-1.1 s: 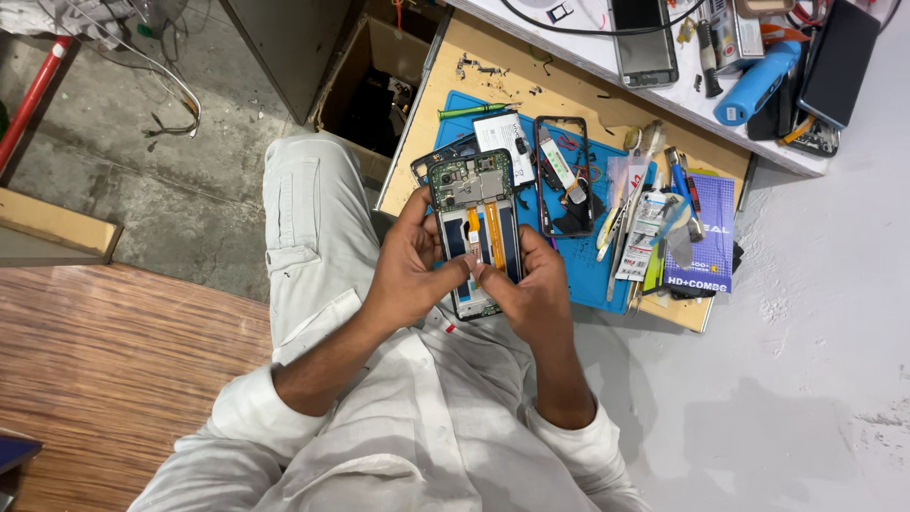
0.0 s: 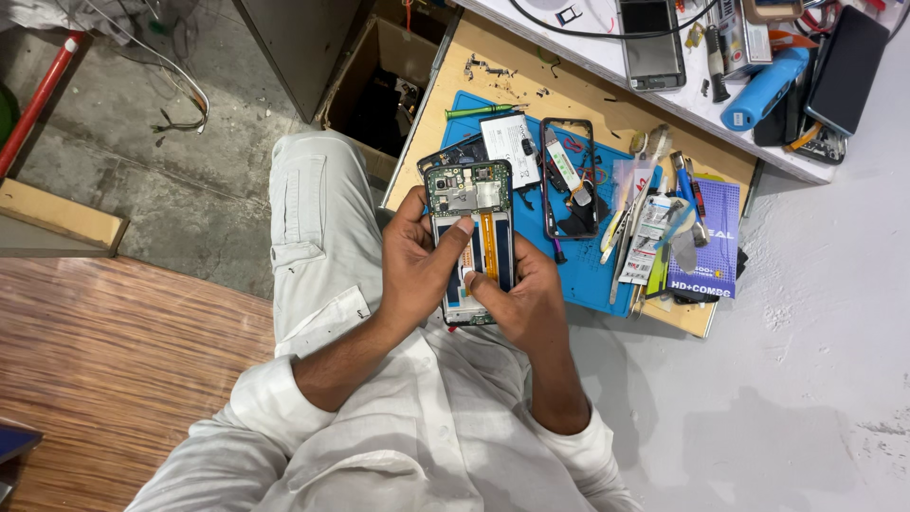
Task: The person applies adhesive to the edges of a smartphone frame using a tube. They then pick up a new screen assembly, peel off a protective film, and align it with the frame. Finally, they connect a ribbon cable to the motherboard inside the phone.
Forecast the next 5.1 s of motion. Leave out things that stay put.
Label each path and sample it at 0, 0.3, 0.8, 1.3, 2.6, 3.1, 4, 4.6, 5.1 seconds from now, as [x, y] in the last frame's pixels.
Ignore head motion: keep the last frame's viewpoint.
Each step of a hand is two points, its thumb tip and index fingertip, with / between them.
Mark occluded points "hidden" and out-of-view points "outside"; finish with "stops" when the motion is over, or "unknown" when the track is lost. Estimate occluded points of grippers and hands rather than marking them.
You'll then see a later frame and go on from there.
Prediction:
opened smartphone with exposed motherboard: [472, 243] [468, 247] [465, 258] [475, 283] [488, 295] [495, 300] [494, 300] stops
left hand: [467, 221]/[463, 200] [463, 223]/[459, 202] [463, 217]/[464, 208] [476, 252]/[480, 233] [486, 297]/[482, 282] [495, 304]/[495, 290] [493, 294]/[487, 281] [486, 279]/[475, 273] [493, 293]/[484, 284]
right hand: [472, 276]/[473, 256] [469, 272]/[469, 259] [466, 284]/[466, 262] [502, 241]/[503, 230] [496, 305]/[511, 275] [506, 315]/[521, 284] [509, 305]/[523, 266] [499, 300]/[516, 301] [506, 306]/[530, 299]

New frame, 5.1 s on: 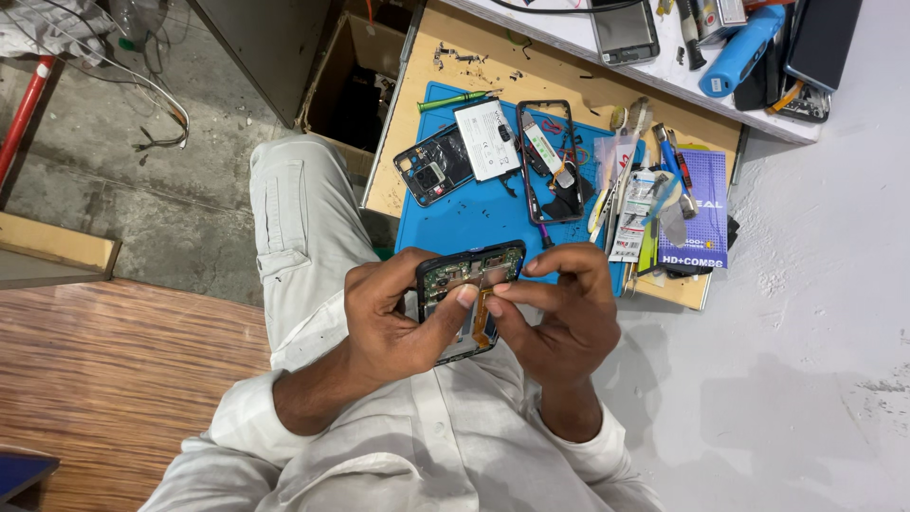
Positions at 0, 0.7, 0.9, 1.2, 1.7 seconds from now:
opened smartphone with exposed motherboard: [466, 300] [465, 302] [461, 305] [460, 302] [448, 289]
left hand: [469, 289]/[460, 280] [469, 277]/[457, 271] [466, 275]/[457, 267] [462, 271]/[456, 267] [445, 253]/[445, 240]
right hand: [486, 301]/[508, 291] [493, 276]/[536, 237] [487, 282]/[541, 238] [485, 274]/[541, 232] [470, 269]/[477, 255]

